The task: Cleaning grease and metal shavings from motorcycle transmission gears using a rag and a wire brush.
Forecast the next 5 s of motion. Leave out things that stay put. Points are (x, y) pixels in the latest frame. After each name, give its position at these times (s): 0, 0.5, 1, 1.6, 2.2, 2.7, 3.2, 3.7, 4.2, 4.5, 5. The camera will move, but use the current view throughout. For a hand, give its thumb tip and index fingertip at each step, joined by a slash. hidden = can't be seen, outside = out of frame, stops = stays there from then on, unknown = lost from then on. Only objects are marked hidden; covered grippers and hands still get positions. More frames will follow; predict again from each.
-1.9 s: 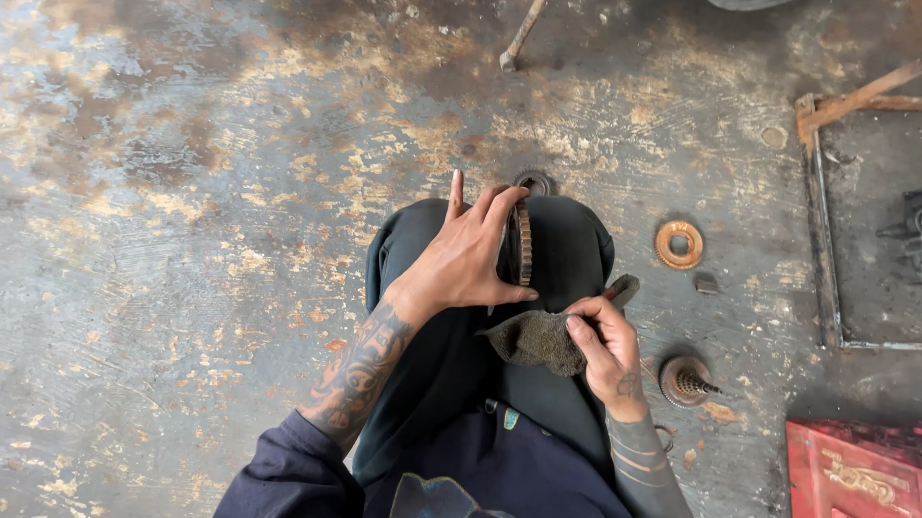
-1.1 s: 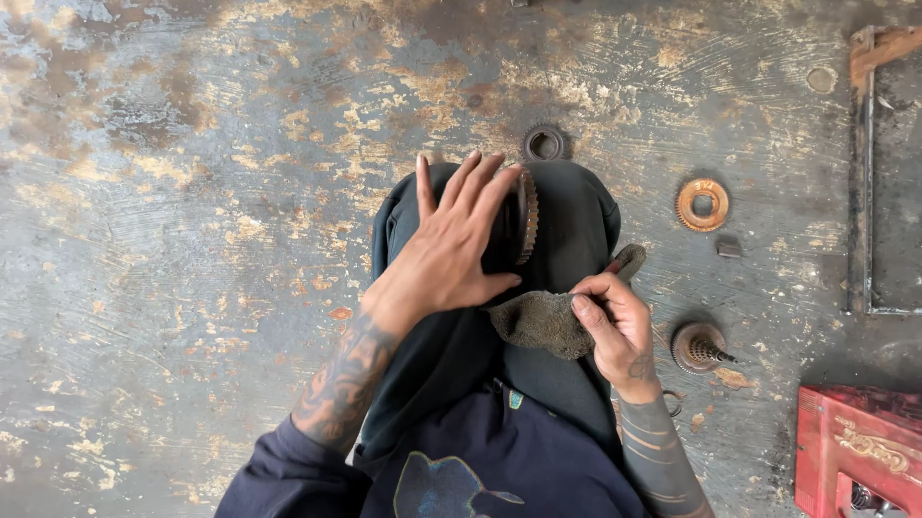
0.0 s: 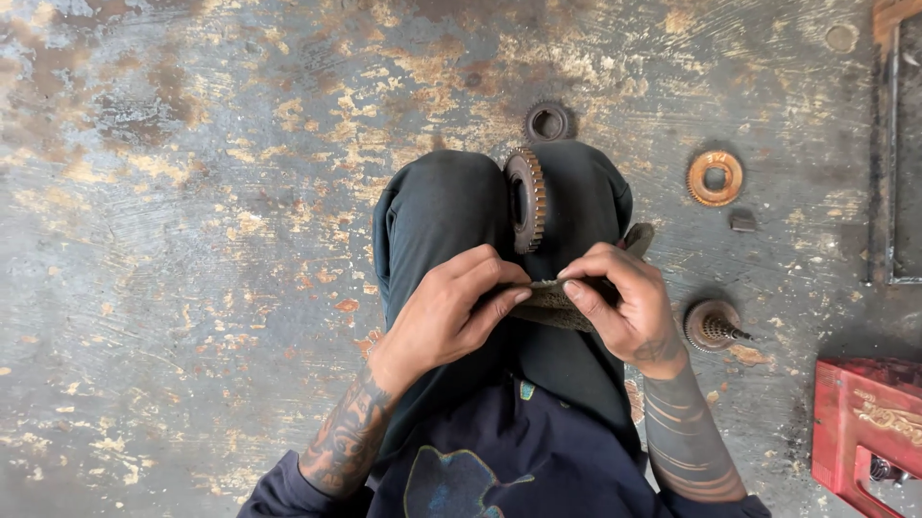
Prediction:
olive-brown rag: (555, 304) (569, 288) (573, 283) (552, 294) (557, 294) (563, 296) (555, 288) (555, 288) (559, 288) (552, 288) (546, 290)
left hand: (523, 293)/(529, 283) (532, 306)/(536, 317) (537, 303)/(540, 291) (519, 296)/(524, 283) (535, 300)/(536, 249) (550, 280)/(543, 239) (529, 255)/(518, 252) (524, 244)/(516, 242) (540, 236)/(530, 231) (526, 244)/(520, 242) (517, 249)/(510, 248)
right hand: (564, 284)/(560, 277) (593, 311)/(589, 312) (590, 304)/(589, 294) (561, 308)/(569, 297) (577, 283)/(562, 288) (580, 269)/(571, 273) (563, 253)/(560, 260) (558, 239)/(556, 253) (566, 236)/(563, 249) (561, 233)/(557, 246) (546, 236)/(549, 244)

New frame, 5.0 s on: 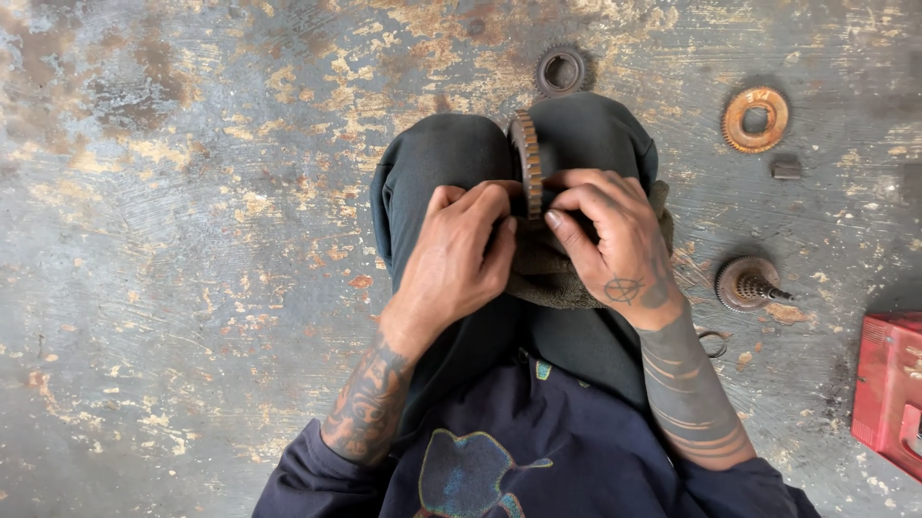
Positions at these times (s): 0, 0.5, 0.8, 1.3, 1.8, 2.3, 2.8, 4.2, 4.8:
left hand: (515, 227)/(506, 227) (527, 229)/(514, 227) (524, 217)/(513, 218) (520, 221)/(508, 220) (510, 218)/(498, 217) (529, 238)/(515, 234) (525, 210)/(511, 215) (534, 212)/(522, 211) (540, 216)/(529, 211)
right hand: (547, 210)/(552, 217) (554, 206)/(562, 215) (553, 207)/(559, 214) (551, 204)/(562, 215) (542, 211)/(553, 218) (576, 221)/(581, 226) (565, 209)/(572, 215) (571, 199)/(578, 208) (577, 196)/(588, 207)

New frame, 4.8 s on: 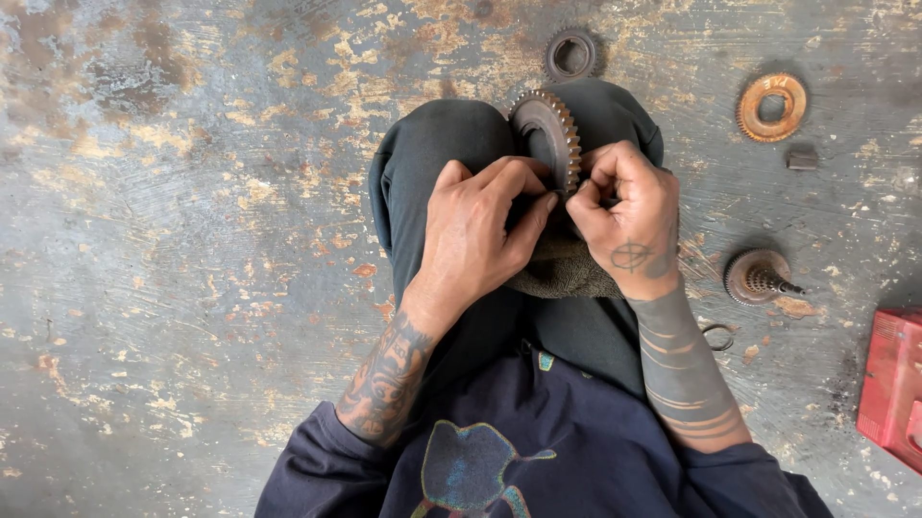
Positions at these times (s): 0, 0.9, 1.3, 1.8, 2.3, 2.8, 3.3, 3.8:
large dark steel gear: (547, 140) (543, 153) (533, 134) (509, 131) (513, 137) (545, 140) (551, 127) (551, 127)
olive-brown rag: (566, 266) (575, 275) (588, 250) (576, 248) (575, 238) (579, 241) (586, 235) (601, 264)
left hand: (549, 203)/(538, 198) (533, 276)/(522, 270) (537, 228)/(511, 95) (521, 202)/(508, 56) (525, 206)/(515, 71) (526, 213)/(551, 63) (559, 274)/(570, 248) (548, 336)/(544, 331)
right hand: (588, 184)/(599, 195) (576, 247)/(583, 244) (641, 264)/(642, 250) (665, 261)/(671, 251) (650, 251)/(656, 240) (640, 245)/(647, 231) (601, 255)/(601, 247) (628, 327)/(641, 312)

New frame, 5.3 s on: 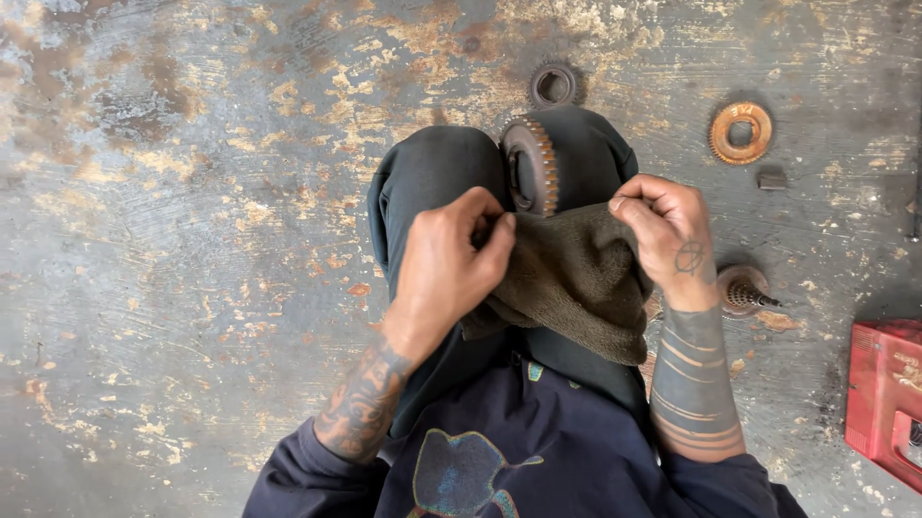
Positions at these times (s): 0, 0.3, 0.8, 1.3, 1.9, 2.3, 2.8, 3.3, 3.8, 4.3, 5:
olive-brown rag: (572, 276) (582, 277) (557, 278) (552, 281) (566, 302) stops
left hand: (507, 225)/(501, 224) (528, 223)/(519, 218) (488, 224)/(480, 223) (492, 211)/(483, 210) (525, 243)/(513, 215) (519, 242)/(503, 237) (534, 235)/(521, 231) (528, 228)/(517, 224) (523, 226)/(510, 228) (515, 228)/(504, 227) (514, 228)/(501, 228)
right hand: (617, 207)/(612, 221) (628, 198)/(619, 212) (587, 201)/(583, 220) (585, 212)/(579, 220) (551, 227)/(548, 233) (548, 228)/(550, 240) (563, 219)/(574, 232) (551, 222)/(560, 229) (549, 224)/(554, 228) (543, 225)/(548, 229) (538, 225)/(546, 225)

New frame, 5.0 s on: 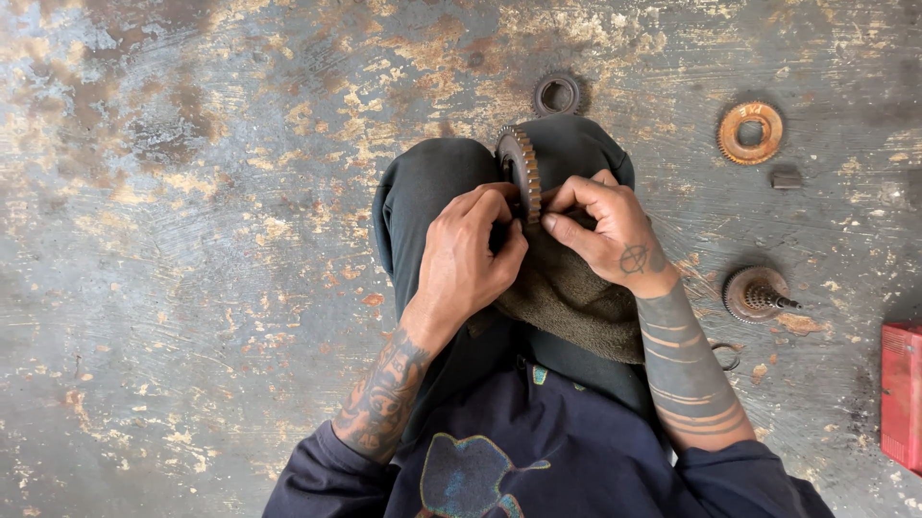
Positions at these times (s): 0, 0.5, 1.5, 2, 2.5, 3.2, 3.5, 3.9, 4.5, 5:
large dark steel gear: (520, 177) (528, 174) (523, 171) (522, 176) (522, 176) (532, 165) (536, 165) (535, 177) (532, 185) (528, 185)
left hand: (516, 225)/(503, 226) (530, 226)/(520, 224) (523, 221)/(512, 220) (524, 280)/(515, 274) (525, 262)/(517, 257) (531, 207)/(519, 205) (536, 210)/(523, 208) (528, 229)/(518, 226) (524, 239)/(510, 238) (527, 245)/(521, 239)
right hand: (544, 222)/(553, 222) (549, 215)/(562, 215) (550, 219)/(559, 220) (561, 246)/(561, 247) (563, 237)/(567, 233) (571, 213)/(565, 219) (574, 211)/(568, 217) (566, 221)/(563, 222) (552, 237)/(556, 241) (551, 235)/(557, 241)

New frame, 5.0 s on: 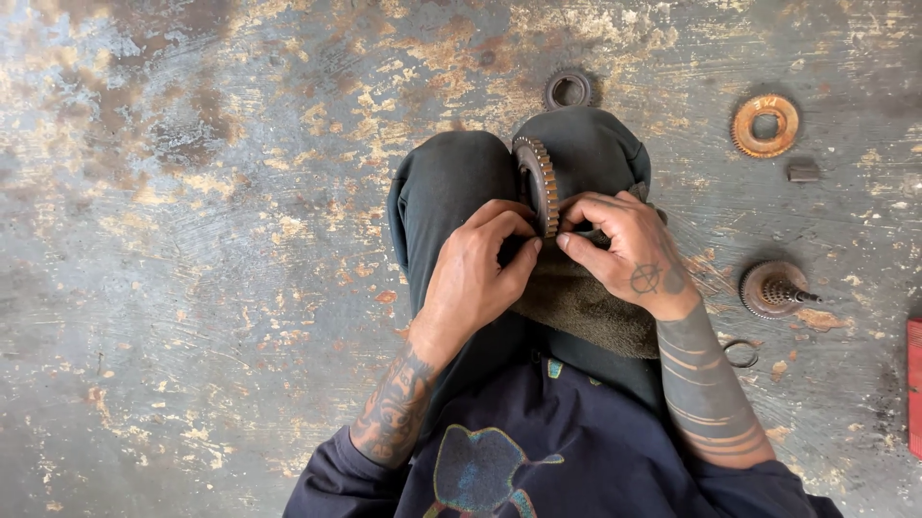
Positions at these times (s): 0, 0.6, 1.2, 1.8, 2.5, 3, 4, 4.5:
left hand: (536, 246)/(531, 240) (540, 246)/(533, 241) (522, 238)/(516, 239) (520, 238)/(513, 235) (519, 237)/(511, 237) (529, 241)/(524, 242) (534, 233)/(528, 232) (534, 231)/(529, 232)

